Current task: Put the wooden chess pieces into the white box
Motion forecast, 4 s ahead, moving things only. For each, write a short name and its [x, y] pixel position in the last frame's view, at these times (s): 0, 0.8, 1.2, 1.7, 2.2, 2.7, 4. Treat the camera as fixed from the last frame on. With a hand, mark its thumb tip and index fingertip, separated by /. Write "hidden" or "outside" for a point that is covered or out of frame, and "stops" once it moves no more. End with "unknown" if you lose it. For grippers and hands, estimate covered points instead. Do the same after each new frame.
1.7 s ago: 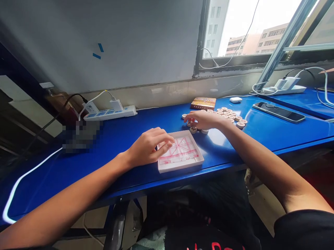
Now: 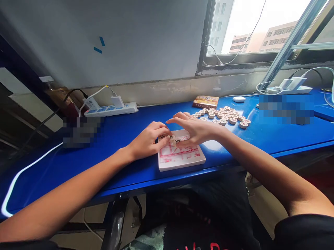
left hand: [169, 139]/[173, 139] [170, 138]/[172, 134] [167, 149]/[171, 129] [169, 148]/[171, 131] [168, 141]/[170, 131] [169, 140]/[170, 131] [165, 135]/[170, 133]
right hand: [179, 144]/[168, 126] [180, 144]/[166, 121] [182, 148]/[166, 121] [182, 149]/[166, 124] [180, 141]/[170, 121] [181, 145]/[170, 123] [193, 119]/[187, 110]

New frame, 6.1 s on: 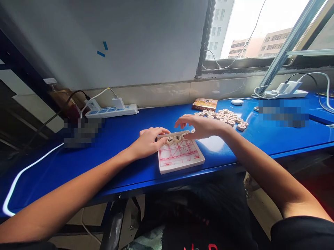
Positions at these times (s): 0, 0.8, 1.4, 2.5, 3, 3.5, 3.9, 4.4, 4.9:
left hand: [166, 138]/[170, 135] [167, 138]/[170, 133] [183, 151]/[189, 154] [186, 160]/[197, 161] [183, 156]/[198, 157] [152, 125]/[155, 122] [152, 129]/[153, 124] stops
right hand: [186, 137]/[176, 129] [187, 137]/[176, 128] [188, 120]/[180, 120] [185, 125]/[179, 125] [185, 124]/[178, 124] [185, 113]/[187, 113] [182, 120]/[182, 117] [184, 119]/[182, 117] [184, 119]/[185, 115]

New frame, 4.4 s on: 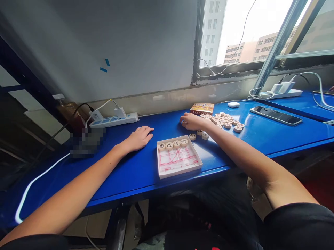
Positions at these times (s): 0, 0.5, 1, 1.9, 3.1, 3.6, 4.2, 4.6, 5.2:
round wooden chess piece: [184, 122] [187, 119] [169, 137] [162, 151] stops
round wooden chess piece: hidden hidden hidden [192, 125] [188, 126] [171, 153] [171, 150] stops
right hand: [183, 123]/[181, 122] [182, 123]/[184, 119] [169, 140]/[166, 138] [166, 155]/[155, 142] [188, 130]/[184, 127] [173, 157]/[163, 147] [180, 136]/[170, 124] [191, 138]/[184, 131] [200, 135]/[193, 128]

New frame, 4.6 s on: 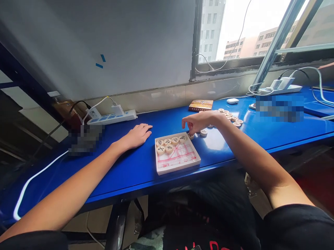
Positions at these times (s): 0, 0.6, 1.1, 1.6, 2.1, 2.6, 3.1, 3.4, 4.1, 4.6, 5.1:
round wooden chess piece: hidden [197, 130] [180, 146] [177, 146] stops
round wooden chess piece: [191, 135] [191, 135] [191, 135] [191, 135] [191, 135] [185, 145] stops
round wooden chess piece: [204, 133] [204, 133] hidden hidden hidden hidden hidden [190, 131] [188, 150] stops
round wooden chess piece: hidden hidden hidden hidden hidden hidden hidden hidden [199, 125] [200, 125] [182, 142]
right hand: [190, 136]/[183, 129] [199, 133]/[192, 126] [183, 149]/[172, 145] [181, 142]/[171, 128] [198, 136]/[188, 130] [188, 149]/[177, 148] [188, 136]/[180, 128] [191, 135]/[184, 133] [185, 153]/[173, 146] [199, 126]/[195, 120] [184, 145]/[178, 143]

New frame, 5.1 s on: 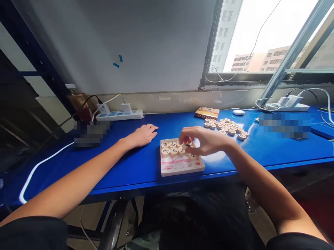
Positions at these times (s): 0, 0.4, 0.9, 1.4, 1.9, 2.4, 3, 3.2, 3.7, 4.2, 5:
round wooden chess piece: [188, 146] [183, 155] stops
round wooden chess piece: hidden [210, 135] [199, 142] [189, 149] [175, 157] stops
right hand: [189, 149]/[184, 146] [181, 161]/[172, 150] [200, 137]/[193, 125] [189, 154]/[179, 150] [178, 158]/[162, 141] [200, 120]/[203, 122] [211, 100]/[204, 108] [204, 111]/[198, 117] [197, 106]/[189, 115] [206, 101]/[200, 110] [220, 99]/[216, 103]

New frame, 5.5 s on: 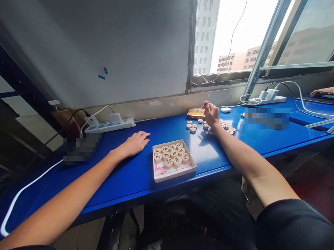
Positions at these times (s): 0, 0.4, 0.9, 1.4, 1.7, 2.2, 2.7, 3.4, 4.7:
round wooden chess piece: [188, 126] [188, 126] [188, 126] [188, 126] [186, 130] [184, 131] [180, 133] [181, 134] [173, 131]
round wooden chess piece: [193, 130] [193, 130] [193, 130] [193, 130] [191, 132] [190, 133] [187, 136] [187, 136] hidden
right hand: [205, 102]/[202, 110] [189, 109]/[192, 116] [181, 115]/[184, 124] [186, 123]/[191, 125] [180, 130]/[187, 131] [185, 130]/[190, 129] [178, 135]/[179, 135] unknown

